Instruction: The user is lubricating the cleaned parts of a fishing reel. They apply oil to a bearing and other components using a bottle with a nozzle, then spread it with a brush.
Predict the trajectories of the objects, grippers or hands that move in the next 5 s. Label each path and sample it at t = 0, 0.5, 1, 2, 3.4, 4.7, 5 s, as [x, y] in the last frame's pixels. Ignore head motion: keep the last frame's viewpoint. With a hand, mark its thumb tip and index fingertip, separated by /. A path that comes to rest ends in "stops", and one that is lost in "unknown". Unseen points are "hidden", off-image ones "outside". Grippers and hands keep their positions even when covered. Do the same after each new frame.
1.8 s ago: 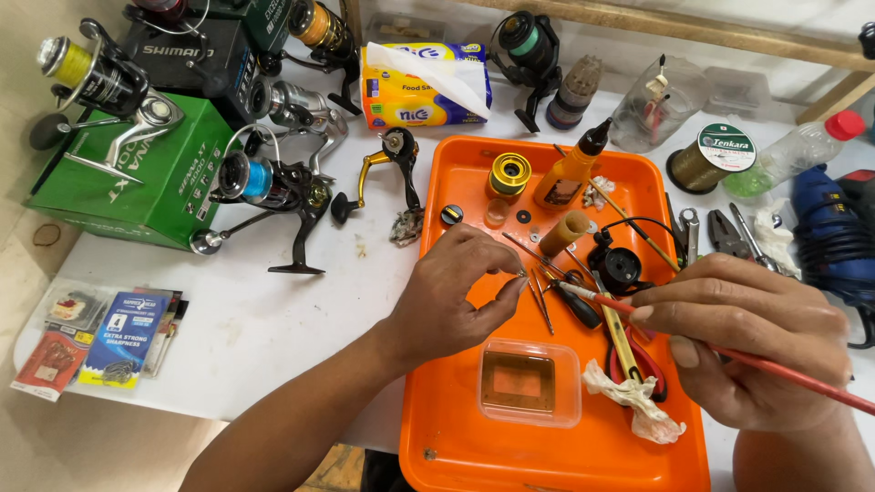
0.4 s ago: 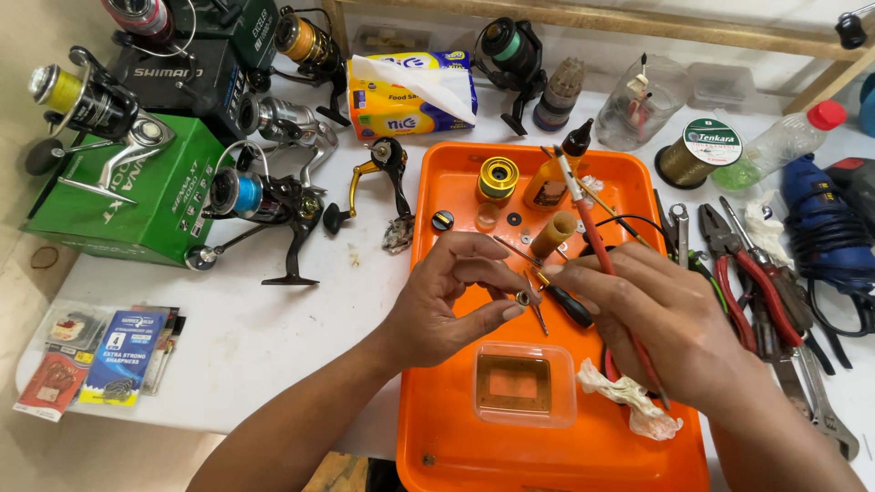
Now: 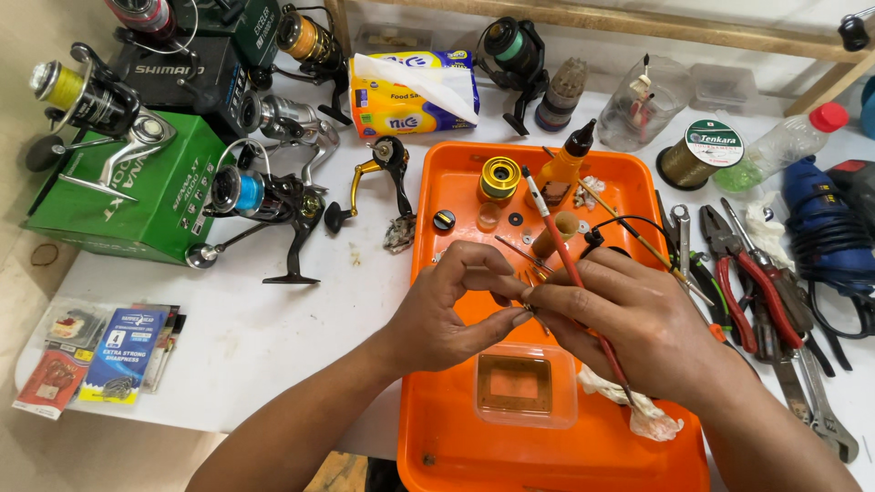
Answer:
red-handled paintbrush: [577, 283] [636, 249] [642, 254] [629, 251] [565, 268] [589, 256] [572, 280]
small brass and steel bearing assembly: [529, 306] [594, 279] [624, 283] [583, 266] [540, 278] [539, 261] hidden
left hand: [524, 317]/[499, 275] [519, 302]/[513, 291] [514, 289]/[507, 282] [456, 269]/[460, 251] [486, 265]/[488, 264] [515, 287]/[509, 239] [508, 282]/[500, 236]
right hand: [540, 309]/[531, 295] [603, 292]/[597, 270] [641, 292]/[619, 274] [580, 273]/[594, 261] [545, 281]/[540, 275] [537, 284]/[533, 263] [530, 314]/[523, 290]

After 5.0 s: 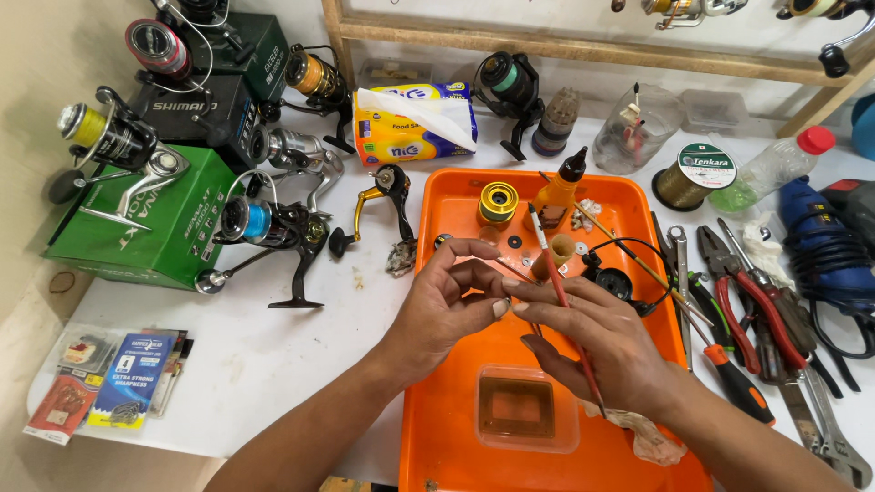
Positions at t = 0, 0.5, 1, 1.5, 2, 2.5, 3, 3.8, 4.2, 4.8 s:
red-handled paintbrush: [565, 303] [551, 316] [543, 321] [548, 323] [542, 325] [542, 326] [539, 327] [564, 302] [581, 282] [601, 288]
tiny metal washer: [507, 301] [492, 295] [484, 294] [486, 293] [486, 290] [486, 288] [488, 284] [492, 279] hidden hidden
left hand: [504, 305]/[496, 260] [494, 298]/[482, 260] [487, 298]/[474, 265] [486, 297]/[475, 265] [489, 311]/[481, 273] [483, 292]/[468, 261] [500, 311]/[492, 279] [489, 289]/[468, 247] [502, 304]/[495, 269] [493, 310]/[511, 289]
right hand: [525, 337]/[517, 313] [518, 358]/[504, 317] [515, 370]/[496, 325] [520, 372]/[501, 322] [511, 372]/[491, 315] [518, 377]/[496, 314] [511, 376]/[499, 309] [545, 311]/[514, 297] [544, 297]/[535, 289] [566, 306]/[555, 305]

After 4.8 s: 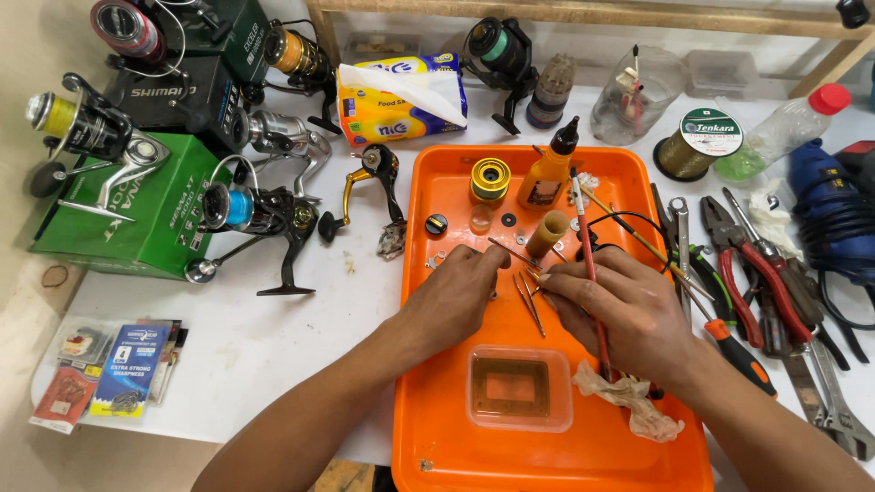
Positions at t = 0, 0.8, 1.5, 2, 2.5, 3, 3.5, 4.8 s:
left hand: [486, 292]/[503, 269] [474, 300]/[515, 273] [474, 308]/[516, 275] [468, 320]/[519, 276] [471, 334]/[528, 288] [474, 329]/[532, 288] [465, 320]/[526, 278] [473, 318]/[534, 283]

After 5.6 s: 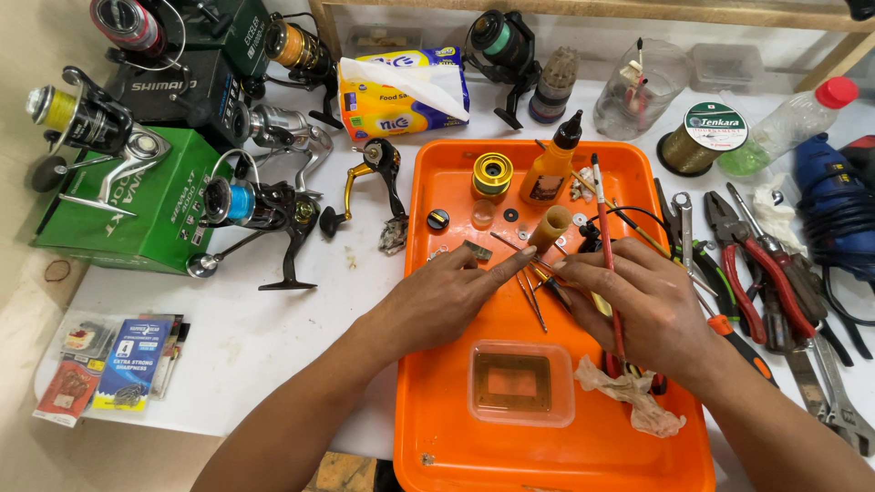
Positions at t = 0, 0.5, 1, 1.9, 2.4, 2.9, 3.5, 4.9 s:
red-handled paintbrush: [608, 260] [606, 239] [582, 254] [532, 323] stops
small brass and steel bearing assembly: hidden hidden hidden hidden hidden [507, 318] hidden [525, 302]
left hand: [483, 290]/[529, 248] [490, 282]/[483, 282] [479, 289]/[476, 285] [492, 314]/[502, 303] [496, 321]/[524, 272] [506, 332]/[536, 276] [520, 333]/[528, 332] [518, 313]/[512, 295]
right hand: [565, 282]/[557, 270] [607, 266]/[560, 243] [603, 295]/[544, 263] [557, 315]/[560, 311] [524, 312]/[508, 313] [523, 316]/[512, 327] [559, 313]/[552, 309] [549, 313]/[539, 300]

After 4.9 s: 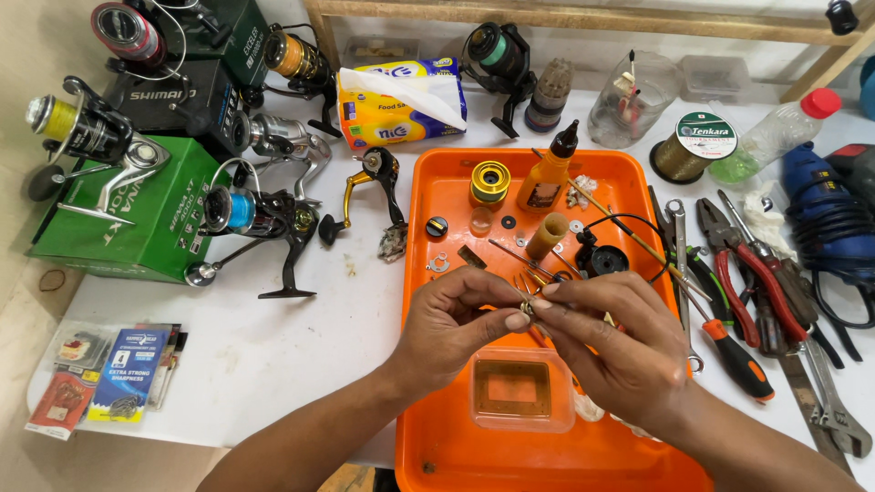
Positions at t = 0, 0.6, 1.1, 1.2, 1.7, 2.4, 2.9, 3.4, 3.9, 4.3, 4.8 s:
small brass and steel bearing assembly: [526, 309] [520, 296] [522, 297] [523, 298] [529, 306] [543, 336] [543, 333] [543, 332] [539, 310] stops
left hand: [519, 320]/[513, 302] [515, 312]/[506, 298] [513, 316]/[507, 306] [515, 317]/[510, 306] [520, 312]/[513, 280] [529, 335]/[531, 288] [532, 332]/[529, 283] [533, 331]/[532, 284] [531, 318]/[530, 303] [529, 314]/[534, 300] [532, 310]/[531, 302]
right hand: [551, 319]/[540, 307] [533, 322]/[527, 296] [528, 327]/[524, 302] [528, 327]/[526, 306] [560, 311]/[549, 283] [545, 339]/[542, 328] [543, 338]/[538, 327] [538, 340]/[540, 330] [548, 312]/[542, 306] [542, 314]/[540, 298] [545, 310]/[539, 299]

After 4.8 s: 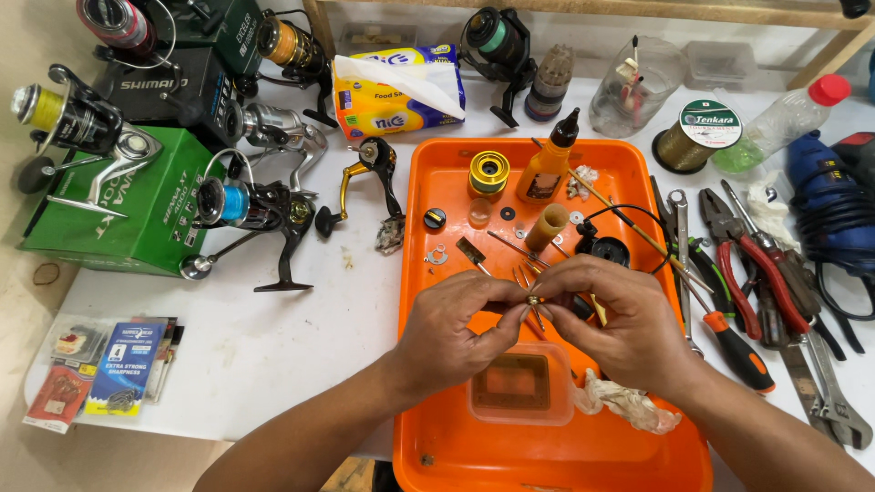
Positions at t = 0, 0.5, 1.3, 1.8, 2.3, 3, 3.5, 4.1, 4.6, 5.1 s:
yellow-handled paintbrush: [623, 217] [623, 217] [623, 217] [623, 217] [623, 217] [661, 189] [703, 227] [793, 308] [737, 316] [702, 313]
small brass and steel bearing assembly: [533, 299] [530, 303] [529, 299] [529, 310] [500, 282] [505, 300] [489, 278] [505, 296] [515, 309] [521, 311]
left hand: [528, 304]/[528, 296] [531, 307]/[528, 302] [524, 309]/[527, 297] [525, 318]/[536, 300] [500, 290]/[504, 286] [500, 311]/[506, 295] [485, 289]/[495, 270] [499, 306]/[505, 292] [512, 320]/[517, 308] [520, 321]/[525, 307]
right hand: [543, 303]/[536, 292] [534, 306]/[533, 297] [531, 304]/[528, 288] [536, 311]/[530, 297] [671, 190]/[669, 182] [677, 209]/[677, 219] unknown

